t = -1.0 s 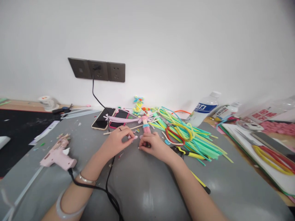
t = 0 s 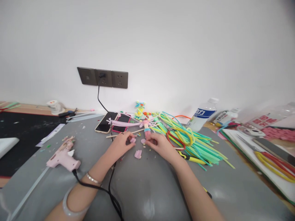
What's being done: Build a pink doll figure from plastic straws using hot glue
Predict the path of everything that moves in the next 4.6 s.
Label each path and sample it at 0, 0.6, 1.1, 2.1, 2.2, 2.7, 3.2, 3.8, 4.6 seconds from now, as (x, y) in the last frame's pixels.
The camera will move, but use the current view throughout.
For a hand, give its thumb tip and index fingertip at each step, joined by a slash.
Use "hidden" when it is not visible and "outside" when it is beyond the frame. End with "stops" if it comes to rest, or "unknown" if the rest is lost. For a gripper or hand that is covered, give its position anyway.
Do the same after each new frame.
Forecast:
pink hot glue gun: (63, 157) (63, 157) (63, 157) (142, 123) (155, 128) (158, 139) stops
small pink doll part: (133, 140) (133, 135) (131, 132) (133, 132) stops
left hand: (134, 143)/(135, 139) (133, 134)/(132, 132) (132, 132)/(131, 131) unknown
right hand: (145, 142)/(146, 145) (156, 128)/(154, 133) (77, 168)/(82, 157) (145, 127)/(140, 136) (157, 130)/(150, 136) (158, 139)/(149, 143) (157, 140)/(147, 144) (157, 140)/(148, 145) (157, 140)/(148, 147)

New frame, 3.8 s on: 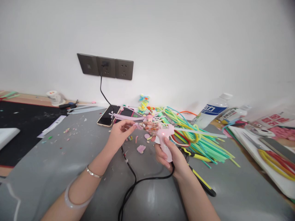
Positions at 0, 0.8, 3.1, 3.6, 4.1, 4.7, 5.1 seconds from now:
pink hot glue gun: (163, 136) (163, 136) (74, 139) (80, 140) stops
left hand: (137, 127)/(135, 126) (136, 126)/(134, 126) (141, 131)/(138, 132) stops
right hand: (164, 136)/(153, 141) (163, 136)/(153, 142) (79, 147)/(80, 128) (153, 132)/(153, 136) (149, 141)/(148, 141) (151, 137)/(151, 139) (153, 142)/(150, 143)

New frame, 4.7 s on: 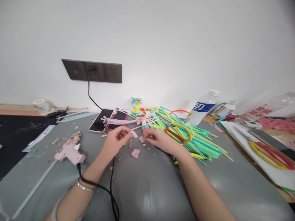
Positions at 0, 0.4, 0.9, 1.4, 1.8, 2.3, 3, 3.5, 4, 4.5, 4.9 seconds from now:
right hand: (145, 140)/(145, 142) (147, 145)/(145, 146) (140, 130)/(142, 134) (136, 132)/(138, 136) stops

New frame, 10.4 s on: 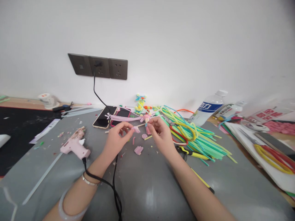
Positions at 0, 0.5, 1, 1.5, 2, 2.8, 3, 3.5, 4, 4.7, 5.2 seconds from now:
small pink doll part: (136, 130) (136, 128) (135, 127) (137, 129) (152, 115) (169, 108) (180, 106) (156, 115) (145, 128) (141, 141) (142, 141)
left hand: (134, 129)/(133, 130) (133, 129)/(132, 129) (132, 127)/(131, 128) (136, 129)/(133, 129) (136, 129)/(135, 130) (139, 145)/(137, 161) (140, 162)/(135, 181) (138, 133)/(134, 138) (136, 137)/(139, 136) (128, 132)/(129, 133) (124, 128)/(121, 136)
right hand: (149, 124)/(149, 125) (151, 122)/(155, 133) (153, 121)/(150, 117) (139, 130)/(140, 133) (155, 118)/(155, 123) (170, 112)/(170, 118) (178, 110)/(178, 117) (157, 118)/(158, 121) (147, 129)/(147, 132) (144, 140)/(146, 143) (153, 120)/(155, 128)

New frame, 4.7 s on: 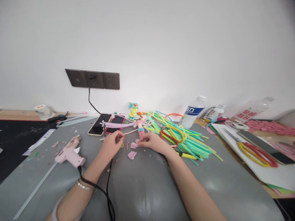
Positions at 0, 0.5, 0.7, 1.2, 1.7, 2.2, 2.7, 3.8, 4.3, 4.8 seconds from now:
black and yellow wire cutters: (177, 154) (177, 154) (177, 154) (177, 154) (177, 154) (177, 154) (177, 154) (177, 154) (177, 154) (181, 159)
short pale green straw piece: hidden (120, 145) (120, 145) (120, 145) (122, 141) (127, 140) hidden (118, 133) (120, 136) (122, 139)
left hand: (123, 138)/(123, 138) (119, 134)/(116, 142) (121, 139)/(115, 150) (119, 145)/(117, 146) (118, 140)/(119, 142) (125, 142)/(124, 144) (130, 142)/(130, 142) (122, 130)/(119, 131) (123, 130)/(119, 132) (126, 134)/(124, 135)
right hand: (137, 145)/(140, 147) (144, 126)/(147, 132) (151, 121)/(151, 128) (163, 115)/(159, 122) (158, 118)/(155, 125) (129, 142)/(127, 140) (131, 139)/(129, 141) (148, 127)/(146, 129) (177, 168)/(179, 153) (190, 173)/(188, 156)

